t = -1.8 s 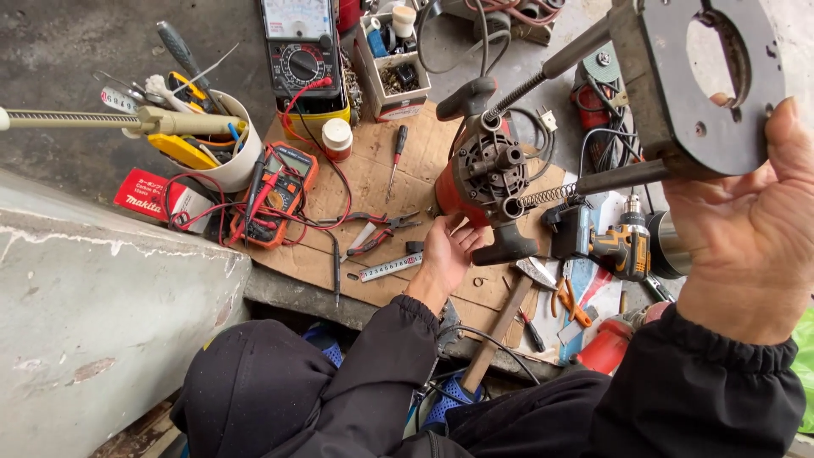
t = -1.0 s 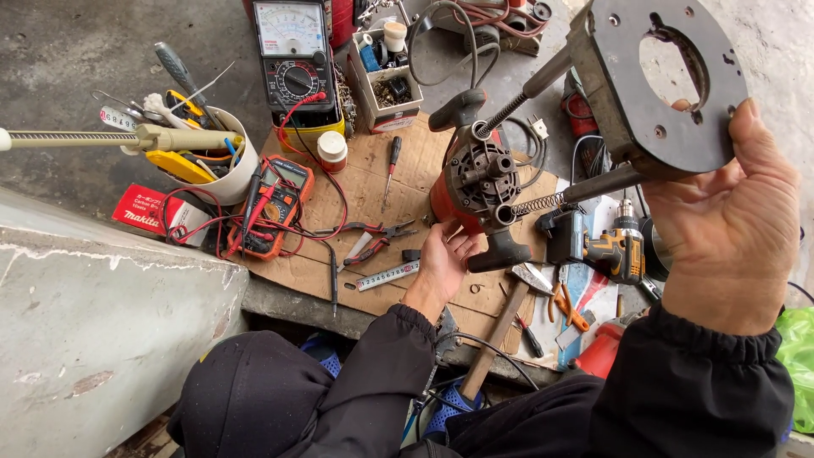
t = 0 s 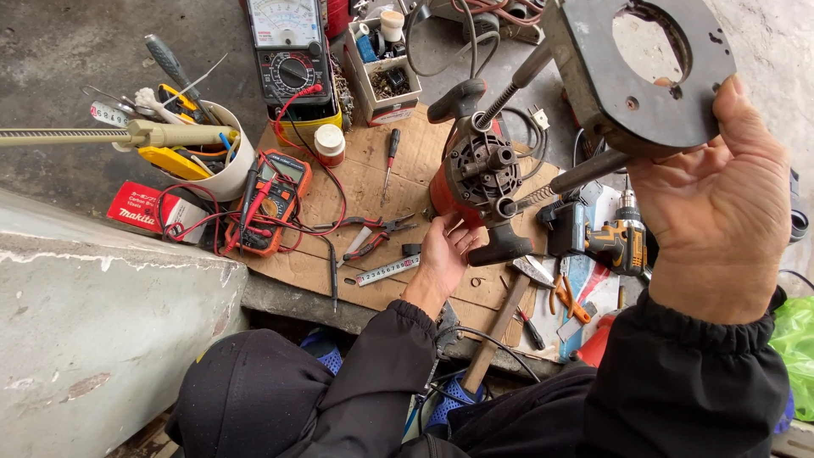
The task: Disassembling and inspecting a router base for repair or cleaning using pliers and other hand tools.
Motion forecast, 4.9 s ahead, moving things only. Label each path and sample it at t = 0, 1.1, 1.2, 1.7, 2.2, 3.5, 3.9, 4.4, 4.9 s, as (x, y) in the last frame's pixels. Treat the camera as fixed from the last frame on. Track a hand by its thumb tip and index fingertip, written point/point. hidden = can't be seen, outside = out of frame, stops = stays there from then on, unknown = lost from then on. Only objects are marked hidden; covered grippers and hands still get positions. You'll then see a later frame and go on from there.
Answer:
black round router base with guide columns: (640, 66) (570, 104) (571, 106) (563, 119) (563, 121) (554, 122) (546, 124) (544, 138) (565, 147)
left hand: (447, 217)/(462, 207) (450, 216)/(466, 207) (450, 216)/(465, 207) (451, 211)/(465, 207) (452, 213)/(467, 206) (460, 219)/(470, 208) (437, 209)/(456, 203) (443, 136)/(455, 147) (443, 138)/(453, 149)
right hand: (741, 89)/(710, 71) (640, 130)/(619, 115) (638, 133)/(616, 118) (621, 145)/(603, 141) (604, 123)/(675, 80) (483, 104)/(514, 32) (480, 104)/(508, 34) (470, 110)/(518, 40) unknown

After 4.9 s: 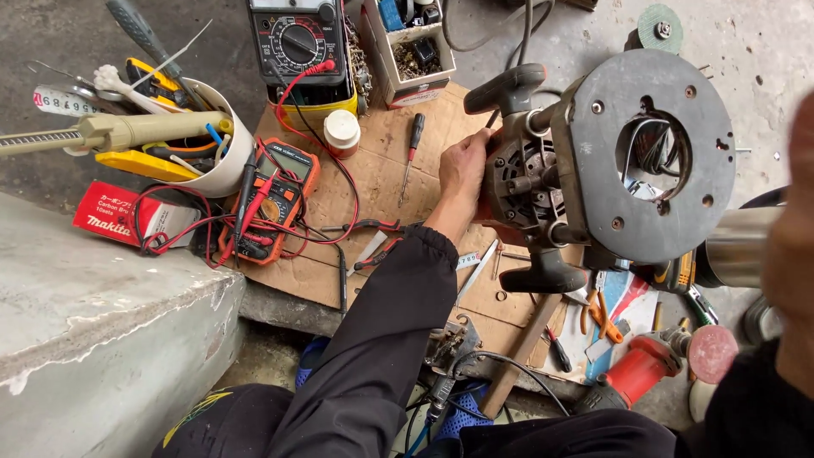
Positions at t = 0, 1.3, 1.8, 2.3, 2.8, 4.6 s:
black round router base with guide columns: (646, 156) (589, 119) (585, 104) (583, 127) (573, 121) (589, 118)
red router motor body with black handles: (524, 182) (516, 196) (531, 186) (547, 235) (527, 230) (542, 236)
hammer with wooden handle: (527, 341) (527, 341) (527, 341) (527, 341) (505, 339) outside
left hand: (485, 132)/(495, 142) (517, 231)/(498, 215) (518, 232)/(501, 213) (652, 87)/(591, 31) (601, 67)/(586, 40) (627, 109)/(579, 55)

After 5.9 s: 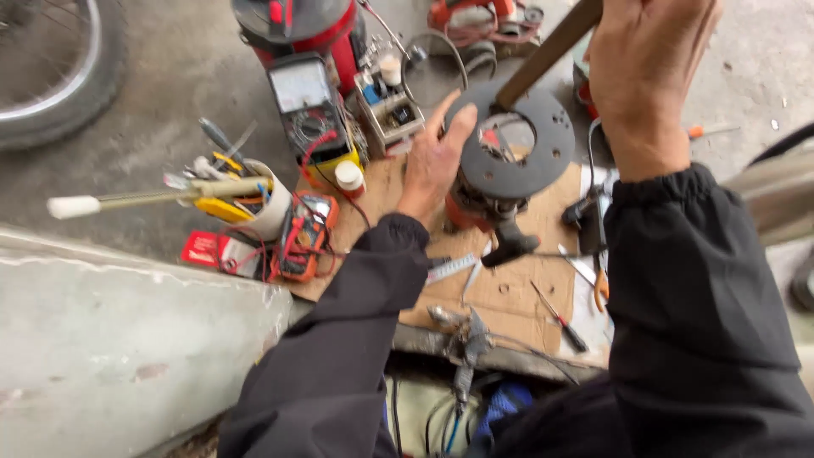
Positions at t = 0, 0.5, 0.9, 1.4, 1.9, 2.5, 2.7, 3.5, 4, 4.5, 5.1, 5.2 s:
red router motor body with black handles: (478, 206) (475, 197) (475, 200) (475, 203) (471, 201) (469, 174) (465, 170) (471, 165) (463, 170) (460, 173) (482, 184) (484, 186)
hammer with wooden handle: (562, 38) (540, 33) (544, 56) (605, 235) (554, 298) stops
left hand: (472, 98)/(459, 77) (471, 99)/(460, 81) (471, 106)/(461, 86) (474, 107)/(462, 86) (472, 108)/(463, 88) (441, 176)/(445, 177) (454, 163)/(466, 168) (450, 195)/(449, 196) (460, 233)/(455, 228) (452, 176)/(453, 173) (464, 172)/(472, 172) (468, 172)/(476, 175)
right hand: outside/(617, 12) (666, 0)/(652, 10) (666, 39)/(639, 76) (608, 211)/(613, 213) (530, 92)/(552, 44) (490, 101)/(504, 66) (492, 102)/(506, 72) (497, 102)/(498, 73) (491, 103)/(503, 71) (491, 109)/(503, 80) (496, 113)/(504, 85) (496, 114)/(504, 85)

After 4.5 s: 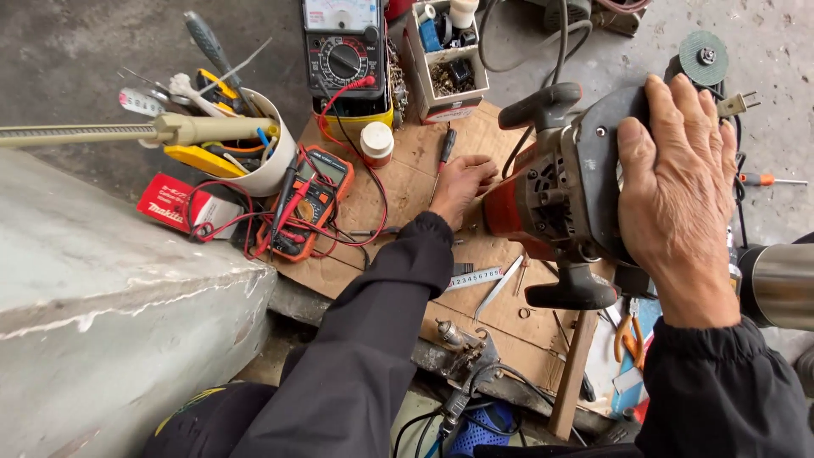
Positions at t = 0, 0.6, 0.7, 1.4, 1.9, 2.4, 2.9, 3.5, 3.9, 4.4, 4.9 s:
left hand: (492, 165)/(491, 159) (509, 165)/(516, 166) (512, 166)/(519, 170) (507, 179)/(523, 168) (510, 175)/(519, 170) (510, 175)/(523, 166) (509, 175)/(516, 170) (505, 178)/(518, 169) (507, 175)/(514, 171) (503, 163)/(513, 165) (508, 166)/(512, 164)

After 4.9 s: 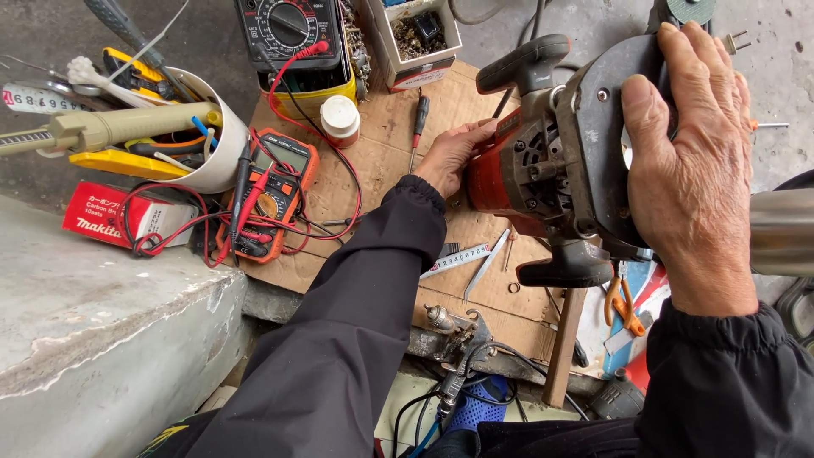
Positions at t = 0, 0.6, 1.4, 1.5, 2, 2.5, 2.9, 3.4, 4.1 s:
black round router base with guide columns: (632, 144) (629, 144) (636, 143) (630, 146) (625, 143) (622, 141) (620, 138) (619, 135) (614, 133)
left hand: (492, 128)/(496, 125) (495, 125)/(493, 116) (480, 140)/(495, 134) (476, 144)/(500, 124) (470, 145)/(496, 125) (474, 144)/(496, 124) (472, 141)/(494, 122) (471, 140)/(493, 120) (456, 142)/(480, 134)

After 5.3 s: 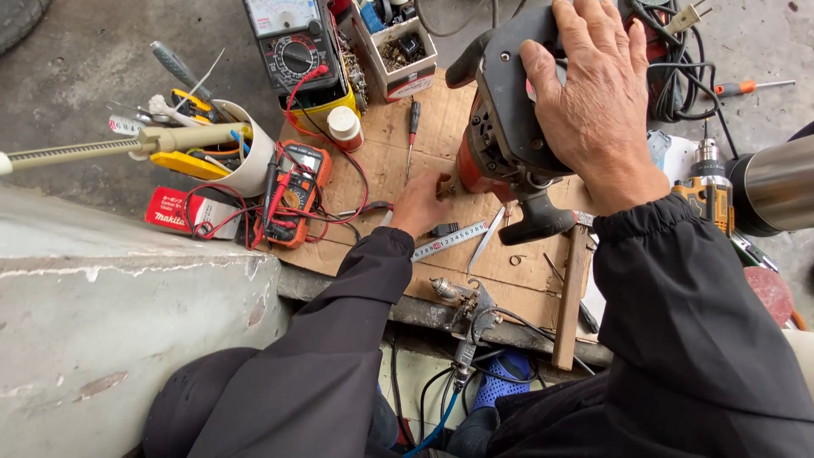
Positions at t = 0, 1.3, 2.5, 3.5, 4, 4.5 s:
red router motor body with black handles: (488, 146) (489, 160) (495, 166) stops
left hand: (443, 197)/(443, 178) (482, 203)/(474, 183) (484, 196)/(470, 188) (484, 190)/(474, 190) (482, 186)/(475, 200) (480, 185)/(479, 205)
right hand: (529, 49)/outside (508, 231)/(537, 208) (512, 234)/(535, 213) stops

